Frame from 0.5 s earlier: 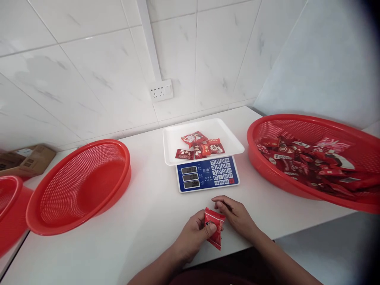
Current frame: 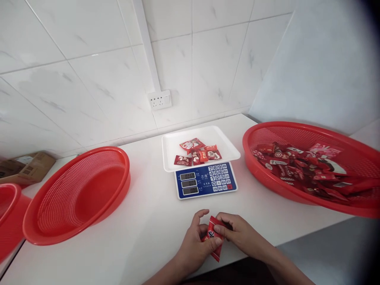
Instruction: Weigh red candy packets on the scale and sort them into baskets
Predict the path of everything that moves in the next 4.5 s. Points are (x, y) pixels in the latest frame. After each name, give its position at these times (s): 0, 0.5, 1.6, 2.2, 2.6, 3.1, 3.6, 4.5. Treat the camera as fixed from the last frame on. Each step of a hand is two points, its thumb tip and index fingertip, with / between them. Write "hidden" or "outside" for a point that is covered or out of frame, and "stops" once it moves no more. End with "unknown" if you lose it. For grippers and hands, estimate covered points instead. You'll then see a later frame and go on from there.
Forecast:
small orange-red candy: (211, 148) (211, 148) (211, 148) (211, 148) (211, 148) (211, 145) (211, 142) (125, 169)
red packet with white edge lines: (215, 236) (343, 194) (343, 194) (343, 194) (343, 194) hidden hidden hidden
dark red square packet: (183, 161) (183, 161) (183, 161) (177, 155) (123, 188) stops
red packet with white picture: (214, 155) (214, 155) (214, 155) (214, 155) (214, 155) (212, 153) (210, 151) (122, 189)
small orange-red candy: (203, 156) (203, 156) (203, 156) (203, 156) (203, 156) (204, 152) (171, 160) (100, 176)
left hand: (222, 239)/(209, 212) (212, 227)/(211, 217) (175, 170)/(176, 159) (178, 161)/(183, 155) (155, 179)/(153, 169) (178, 207)/(182, 198) (173, 203)/(179, 198) (173, 202)/(179, 199)
right hand: (211, 223)/(219, 235) (298, 185)/(257, 175) (222, 214)/(215, 209) (224, 214)/(217, 209) (221, 195)/(215, 193) (197, 155)/(200, 142) (206, 143)/(204, 141) (182, 156)/(183, 140)

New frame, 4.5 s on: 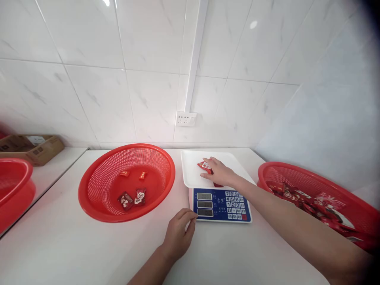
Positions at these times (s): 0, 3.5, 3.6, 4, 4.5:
large red and cream packet: (205, 166) (116, 173) stops
left hand: (194, 219)/(201, 218) (212, 218)/(205, 216) stops

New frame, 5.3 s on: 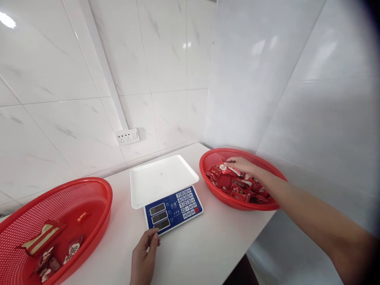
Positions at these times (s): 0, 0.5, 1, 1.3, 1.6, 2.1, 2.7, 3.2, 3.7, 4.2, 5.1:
red packet with round white logo: (223, 167) (206, 162) (145, 200) stops
red packet with rectangular white label: hidden (218, 167) (154, 189) stops
bunch of red and white packets: hidden (211, 157) (166, 172) (178, 169) (201, 161) (246, 176) hidden hidden hidden hidden hidden
plain red packet with barcode: hidden hidden hidden hidden hidden hidden hidden hidden (235, 176) (241, 166) (200, 167)
right hand: (224, 163)/(224, 165) (207, 159)/(207, 159) (161, 173)/(164, 176) (174, 168)/(176, 170) (197, 160)/(197, 162) (245, 181)/(240, 168) (246, 190)/(238, 177) (234, 164)/(233, 168) (236, 187)/(226, 171) (238, 173)/(234, 160) unknown

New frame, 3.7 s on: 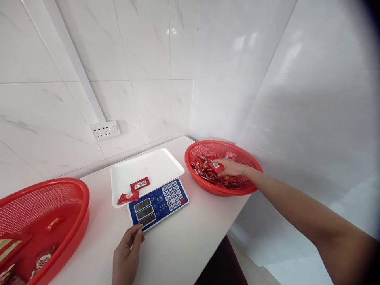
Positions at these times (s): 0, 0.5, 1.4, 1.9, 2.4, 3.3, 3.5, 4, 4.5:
red packet with round white logo: (128, 196) (128, 196) (128, 196) (128, 196) (128, 196) (128, 196) (123, 200) (202, 155) (233, 181)
plain red packet with barcode: (217, 166) (223, 157) (185, 160) (162, 161) (153, 154) (145, 171) stops
right hand: (218, 176)/(210, 162) (220, 163)/(217, 152) unknown

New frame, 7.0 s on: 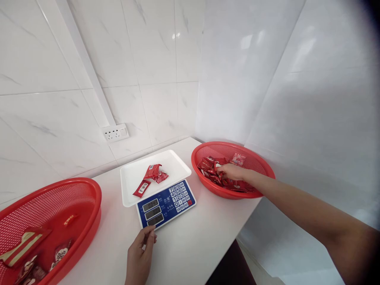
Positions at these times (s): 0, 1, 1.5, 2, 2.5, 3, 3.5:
red packet with rectangular white label: (142, 188) (142, 188) (142, 188) (142, 188) (147, 185) (151, 183) hidden
plain red packet with barcode: (153, 172) (153, 172) (153, 172) (153, 172) (157, 170) (158, 167) (162, 166)
small orange-red candy: hidden (164, 170) (175, 176) (175, 176) (175, 176) (179, 176) (172, 178)
left hand: (155, 231)/(155, 230) (150, 231)/(153, 229) outside/(201, 272) (162, 220)/(167, 213) (164, 180)/(154, 166) (188, 185)/(182, 176) (175, 176)/(168, 165)
right hand: (221, 177)/(218, 176) (165, 174)/(153, 166) (185, 208)/(178, 202) (191, 232)/(185, 229) (193, 232)/(186, 231) stops

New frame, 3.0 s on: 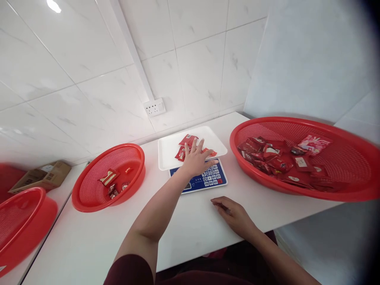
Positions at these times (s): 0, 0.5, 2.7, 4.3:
small orange-red candy: (210, 153) (202, 153) stops
left hand: (218, 162)/(213, 152) (205, 152)/(199, 140) (205, 203)/(211, 198) (212, 218)/(216, 207)
right hand: (217, 206)/(210, 203) (217, 205)/(210, 203) (293, 144)/(289, 134) unknown

